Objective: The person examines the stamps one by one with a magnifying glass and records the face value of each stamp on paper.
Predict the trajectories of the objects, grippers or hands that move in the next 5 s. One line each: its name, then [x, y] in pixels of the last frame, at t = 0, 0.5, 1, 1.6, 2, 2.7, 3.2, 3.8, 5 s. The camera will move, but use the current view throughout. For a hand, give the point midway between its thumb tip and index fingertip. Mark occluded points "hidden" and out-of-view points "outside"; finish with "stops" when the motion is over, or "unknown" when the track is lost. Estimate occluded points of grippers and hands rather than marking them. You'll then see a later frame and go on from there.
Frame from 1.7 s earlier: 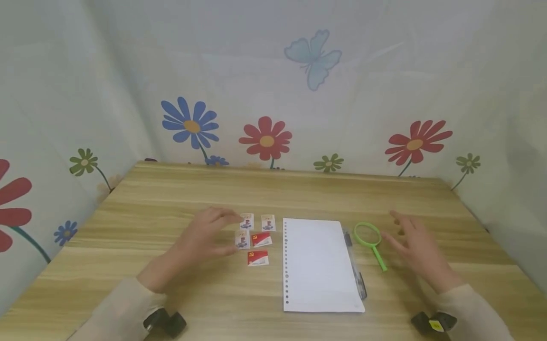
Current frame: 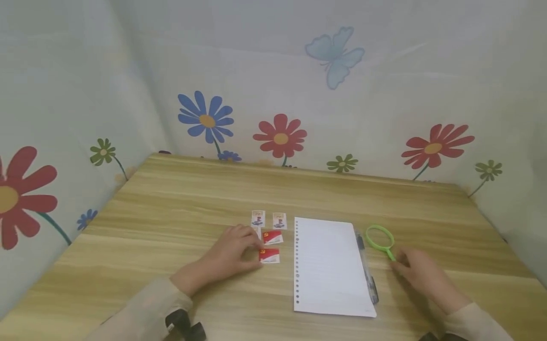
green magnifying glass: [385, 248] [383, 235] [363, 221] [317, 233] [292, 246] [282, 261] [281, 262] [284, 254] [351, 225]
left hand: [259, 254] [258, 254] [258, 254] [258, 254] [257, 254] [255, 254] [254, 254] [254, 255] [285, 245]
right hand: [385, 262] [385, 251] [367, 238] [325, 245] [303, 255] [293, 266] [293, 266] [298, 260] [353, 241]

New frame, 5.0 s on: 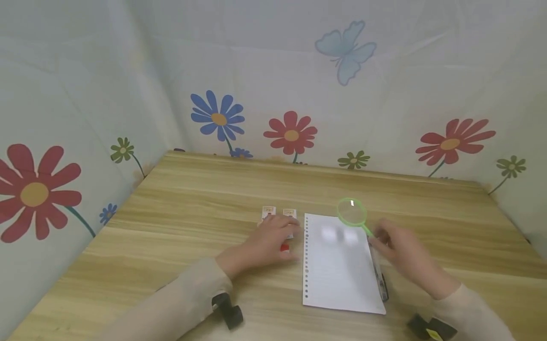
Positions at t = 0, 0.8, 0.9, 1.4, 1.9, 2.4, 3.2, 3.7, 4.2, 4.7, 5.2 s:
green magnifying glass: [361, 223] [393, 234] [395, 235] [397, 241] stops
black and clear pen: [378, 267] [378, 267] [378, 267] [378, 267] [378, 267] [378, 267] [378, 267] [378, 263] [380, 248] [371, 234] [371, 228]
right hand: [363, 239] [393, 248] [394, 249] [396, 254] [395, 260] [391, 244] [363, 247] [361, 249] [361, 236] [363, 228] [365, 223]

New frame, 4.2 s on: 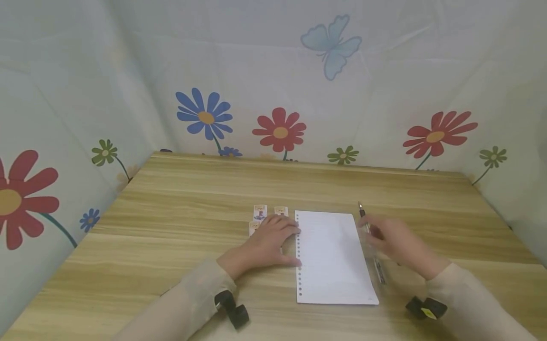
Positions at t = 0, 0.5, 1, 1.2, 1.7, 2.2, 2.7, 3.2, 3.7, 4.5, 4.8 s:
black and clear pen: [372, 244] [364, 230] [363, 223] [357, 222] [379, 194] [361, 196] [352, 204] [343, 215] [346, 223] [346, 228] [346, 228]
right hand: [353, 231] [355, 223] [356, 219] [354, 217] [350, 207] [331, 205] [316, 210] [304, 216] [307, 223] [308, 227] [310, 228]

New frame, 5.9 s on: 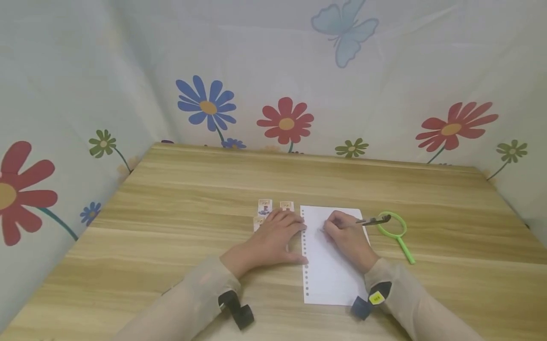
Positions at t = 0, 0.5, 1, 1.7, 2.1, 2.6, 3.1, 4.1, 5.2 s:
right hand: [319, 225] [318, 226] [321, 226] [323, 226] [323, 227] [323, 226] [322, 226] [320, 221] [343, 218]

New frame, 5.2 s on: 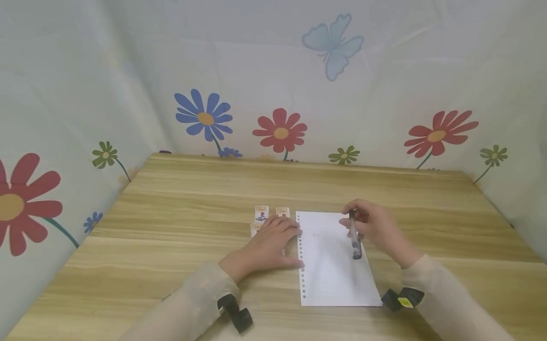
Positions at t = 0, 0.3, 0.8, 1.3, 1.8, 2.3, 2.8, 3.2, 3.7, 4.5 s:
black and clear pen: [354, 233] [356, 231] [377, 229] [387, 226] [390, 243] [381, 264] [381, 255] [376, 258] [375, 265] [375, 265]
right hand: [336, 220] [346, 217] [361, 209] [369, 201] [365, 216] [357, 232] [356, 237] [356, 238] [364, 234] [393, 247]

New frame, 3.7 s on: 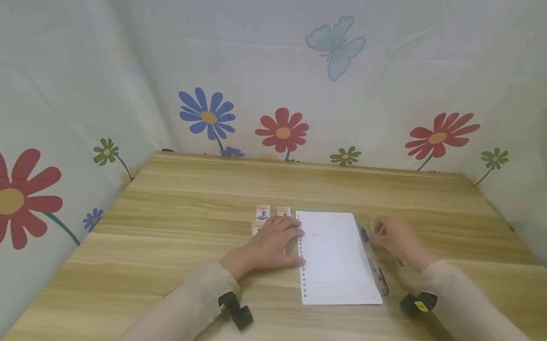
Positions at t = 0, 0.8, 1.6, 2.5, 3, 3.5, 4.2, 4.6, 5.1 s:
green magnifying glass: [389, 240] [389, 240] [389, 240] [376, 214] [329, 208] [293, 218] [276, 232] stops
left hand: [298, 244] [279, 229] [258, 230] stops
right hand: [364, 234] [393, 247] [394, 256] [381, 230] [338, 220] [305, 228] [292, 237] stops

